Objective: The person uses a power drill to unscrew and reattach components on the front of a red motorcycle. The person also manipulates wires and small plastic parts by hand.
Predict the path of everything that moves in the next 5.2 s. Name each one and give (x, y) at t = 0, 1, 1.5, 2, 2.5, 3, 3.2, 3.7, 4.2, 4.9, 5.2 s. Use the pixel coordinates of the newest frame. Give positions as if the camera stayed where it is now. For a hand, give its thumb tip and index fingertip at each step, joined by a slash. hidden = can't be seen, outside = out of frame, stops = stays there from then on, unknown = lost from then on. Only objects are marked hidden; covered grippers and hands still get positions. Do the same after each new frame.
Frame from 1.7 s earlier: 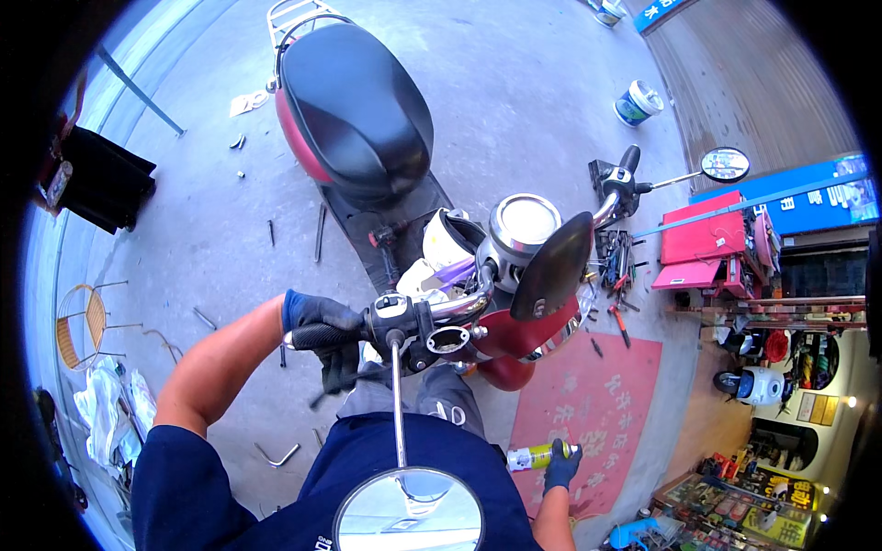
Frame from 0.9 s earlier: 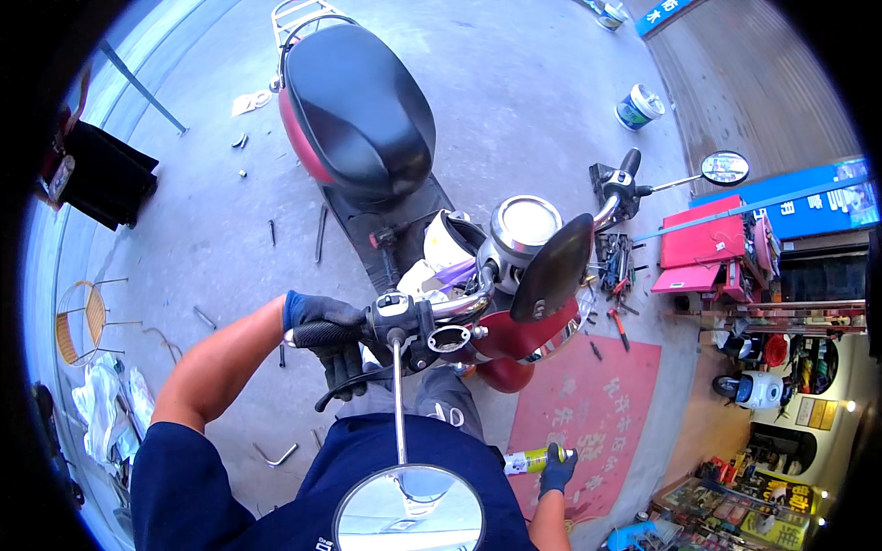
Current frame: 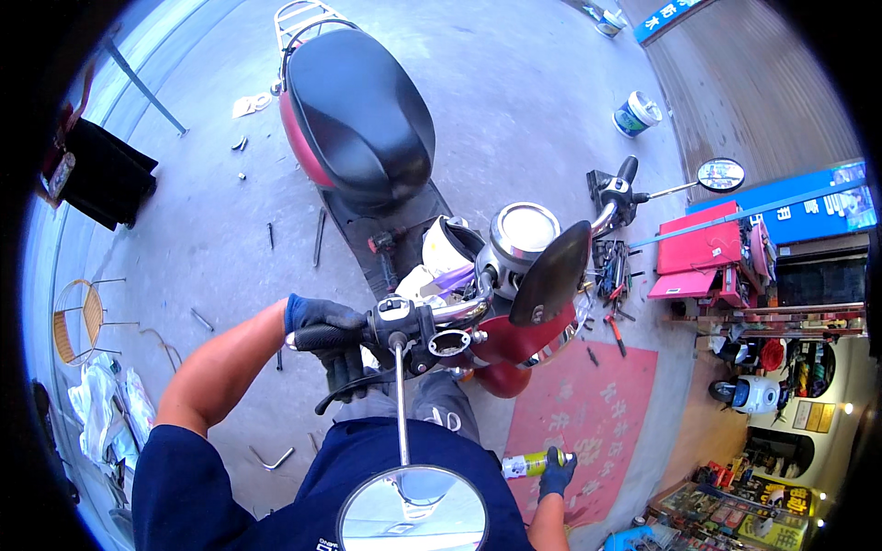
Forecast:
yellow-green spray can: (535, 464) (517, 459) (507, 460) (508, 436) (509, 443) (517, 425) (525, 404) (554, 364) (590, 325) stops
left hand: (362, 323)/(378, 360) (349, 323)/(373, 355) (347, 328)/(370, 331) (342, 401)/(341, 338) (338, 400)/(336, 332) (321, 361)/(325, 322) (333, 363)/(303, 321) (359, 441)/(356, 450) (418, 422)/(402, 418) (424, 395)/(419, 382) (473, 418)/(466, 385)
right hand: (551, 449)/(571, 450) (540, 445)/(561, 449) (529, 446)/(550, 448) (532, 421)/(555, 424) (534, 431)/(557, 437) (545, 419)/(569, 423) (560, 400)/(580, 404) (585, 367)/(595, 374) (567, 366)/(566, 373) (538, 359)/(533, 358) (540, 339)/(496, 346)

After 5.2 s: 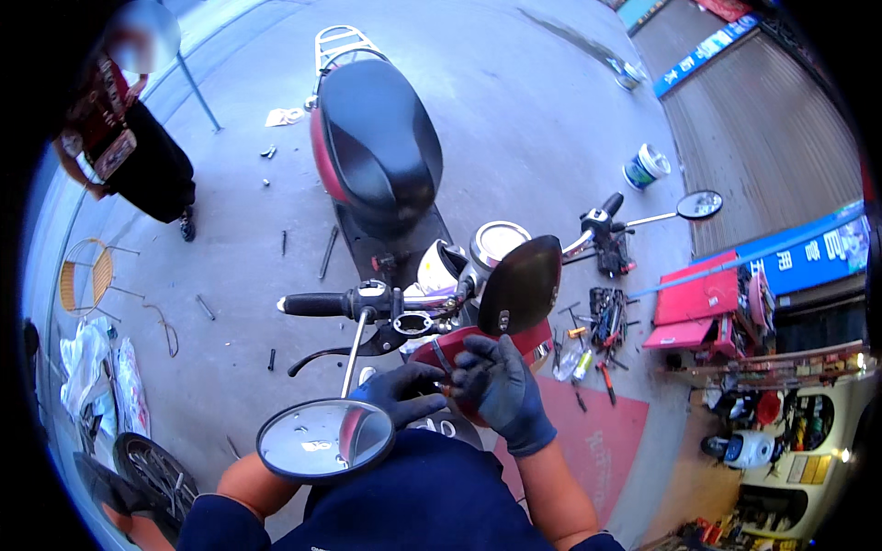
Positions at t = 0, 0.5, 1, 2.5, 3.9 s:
small black brake reservoir cap: hidden (462, 360) (453, 363) (412, 324) (406, 326)
left hand: (439, 400)/(440, 374) (460, 365)/(460, 362) (451, 369)/(454, 375) (400, 367)/(398, 337) (386, 370)/(376, 319)
right hand: (510, 340)/(470, 342) (479, 370)/(466, 336) (469, 369)/(451, 356) (427, 321)/(419, 328) (443, 327)/(467, 271)

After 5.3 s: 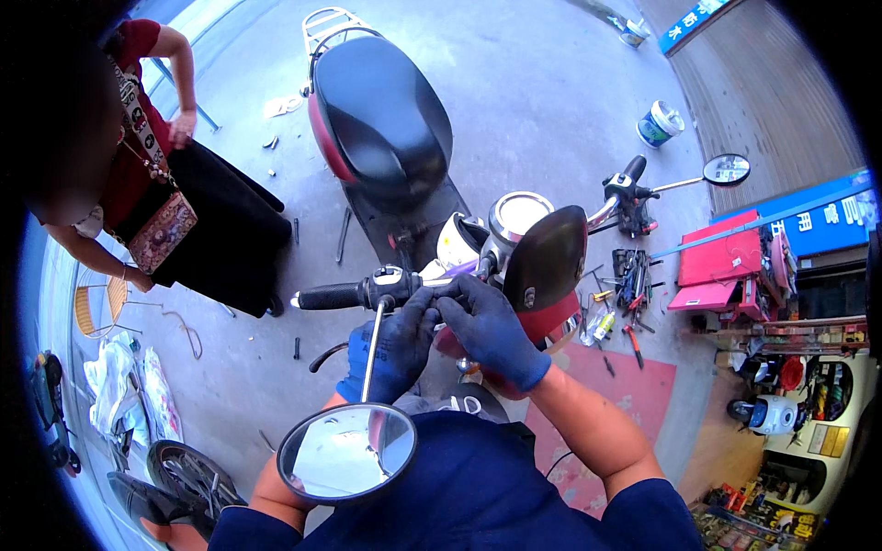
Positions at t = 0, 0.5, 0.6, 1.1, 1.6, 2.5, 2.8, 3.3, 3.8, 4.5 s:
left hand: (431, 319)/(428, 292) (447, 371)/(452, 353) (459, 373)/(458, 349) (463, 372)/(476, 359) (483, 371)/(493, 357) (516, 376)/(514, 361) (511, 384)/(516, 361) (509, 372)/(511, 354) (457, 359)/(452, 341) (430, 342)/(436, 316)
right hand: (445, 304)/(442, 300) (527, 306)/(477, 313) (540, 307)/(481, 311) (525, 324)/(471, 322) (542, 306)/(483, 315) (550, 298)/(492, 320) (532, 317)/(478, 336) (532, 317)/(480, 337) (474, 365)/(465, 353) (464, 307)/(464, 302)

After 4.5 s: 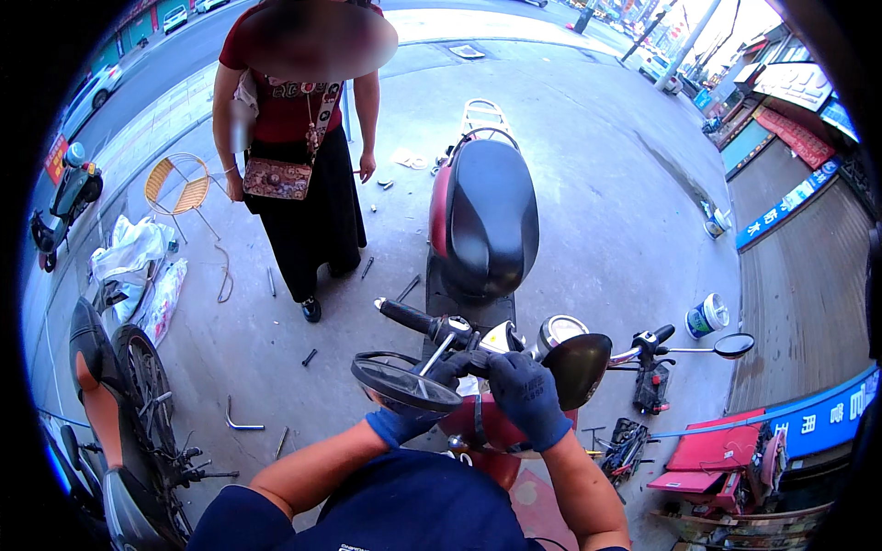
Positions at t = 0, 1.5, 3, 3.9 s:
right hand: (494, 371)/(496, 367) (488, 366)/(491, 359) (486, 359)/(491, 348) (483, 357)/(491, 356)

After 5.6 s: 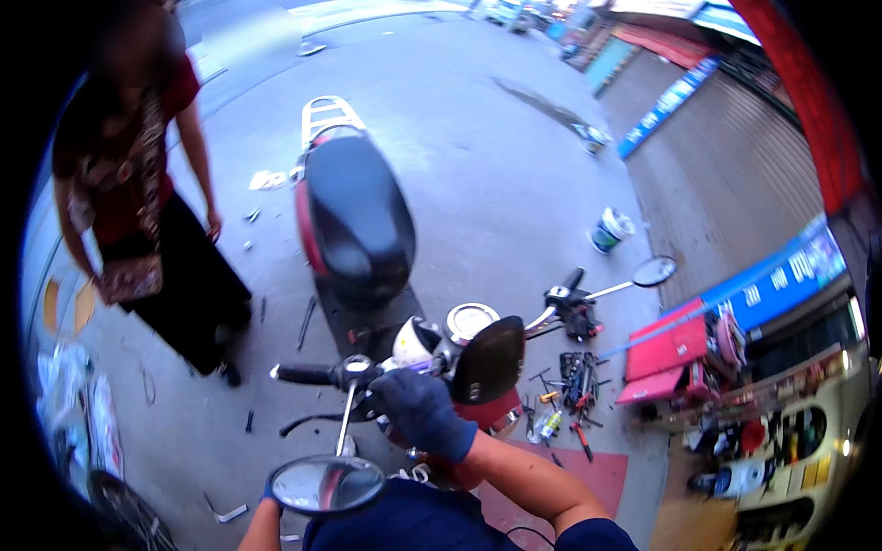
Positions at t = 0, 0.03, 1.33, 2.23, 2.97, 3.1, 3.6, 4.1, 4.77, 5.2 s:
red and black cordless drill: (364, 337) (364, 337) (364, 337) (364, 337) (364, 337) (364, 337) (364, 337) (400, 315) (359, 549) (586, 487)
left hand: (313, 460)/(312, 452) (312, 458)/(311, 452) (296, 459)/(296, 461) (296, 485)/(298, 488) (294, 498)/(295, 499) (307, 519)/(309, 519) outside outside (307, 517)/(328, 518) (503, 436)/(512, 423)
right hand: (377, 397)/(381, 389) (376, 397)/(382, 390) (363, 395)/(370, 383) (381, 397)/(387, 388) (385, 388)/(384, 379) (379, 386)/(379, 378) (414, 432)/(413, 420) (384, 335)/(394, 327) outside/(398, 543) (558, 492)/(552, 482)

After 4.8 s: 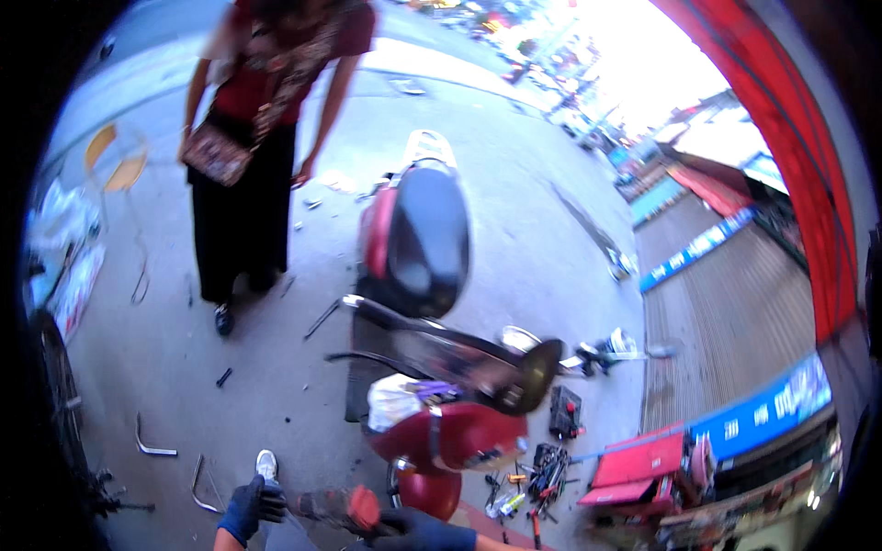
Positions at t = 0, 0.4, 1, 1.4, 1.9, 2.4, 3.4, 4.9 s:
red and black cordless drill: (342, 508) (572, 523) (583, 448) (583, 439) (592, 441) (594, 438) (589, 434) (586, 436)
left hand: (254, 478)/(273, 492) (516, 449)/(522, 445) (562, 382)/(558, 388) (556, 380)/(551, 386) (467, 494)/(447, 484) (537, 434)/(530, 438) (539, 370)/(540, 372) (553, 368)/(544, 353)
right hand: (372, 550)/(362, 535) (537, 532)/(532, 523) (565, 453)/(558, 446) (559, 452)/(549, 446) (566, 454)/(552, 440) (563, 454)/(555, 448) (559, 448)/(552, 441) (562, 447)/(554, 439)

